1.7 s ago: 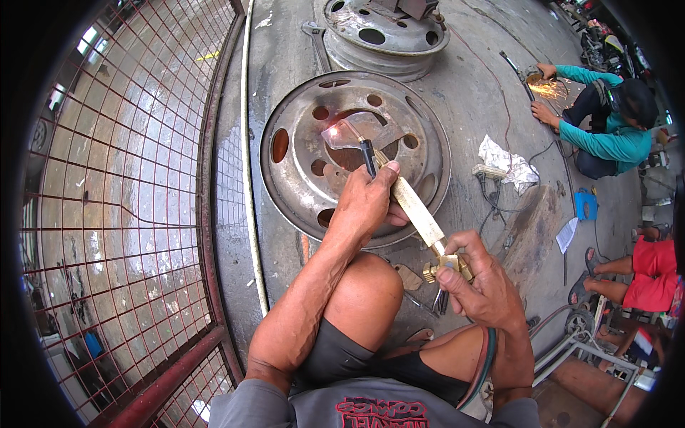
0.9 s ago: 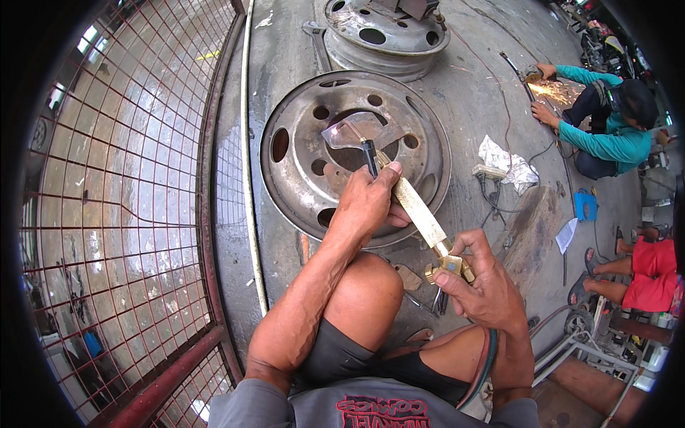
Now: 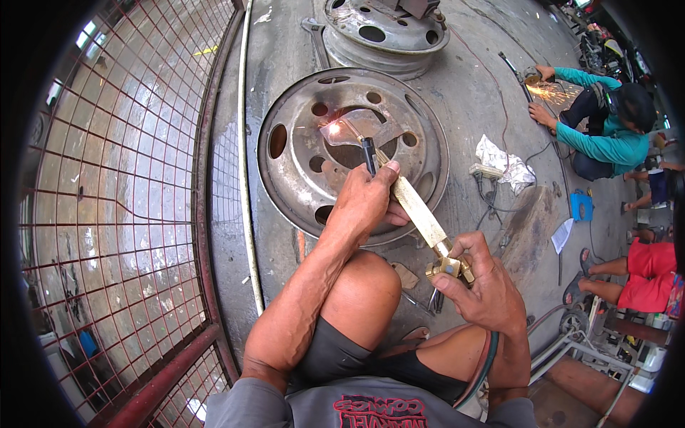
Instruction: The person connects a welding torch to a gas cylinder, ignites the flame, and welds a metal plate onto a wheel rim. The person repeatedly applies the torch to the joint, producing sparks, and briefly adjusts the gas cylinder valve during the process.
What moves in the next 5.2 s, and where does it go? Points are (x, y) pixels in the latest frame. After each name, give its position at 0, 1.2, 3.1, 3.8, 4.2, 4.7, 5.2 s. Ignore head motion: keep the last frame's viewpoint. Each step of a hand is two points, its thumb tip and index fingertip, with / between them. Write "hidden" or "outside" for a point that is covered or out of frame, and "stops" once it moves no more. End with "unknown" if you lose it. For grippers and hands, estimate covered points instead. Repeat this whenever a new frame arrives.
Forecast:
right hand: (435, 279)/(455, 252) (438, 273)/(447, 250) (438, 277)/(454, 255) (438, 278)/(455, 255) (439, 277)/(454, 253) (444, 267)/(447, 255) (446, 266)/(446, 256)

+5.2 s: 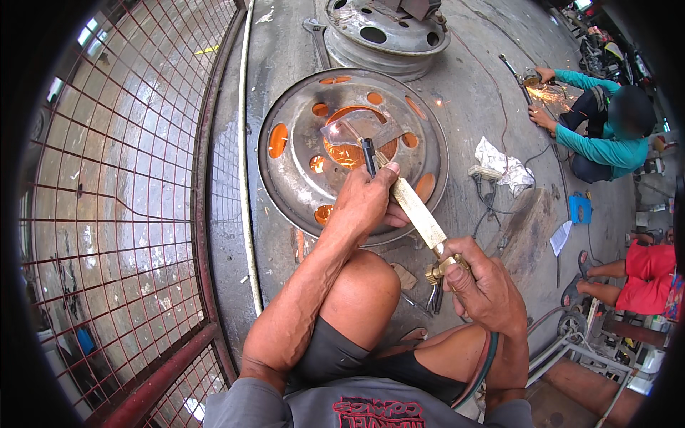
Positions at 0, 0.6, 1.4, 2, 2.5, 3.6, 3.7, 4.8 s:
right hand: (445, 266)/(445, 256) (443, 267)/(445, 256) (437, 273)/(454, 254) (438, 276)/(451, 256) (433, 279)/(449, 257) (437, 281)/(450, 263) (437, 281)/(450, 262) (442, 270)/(444, 258)

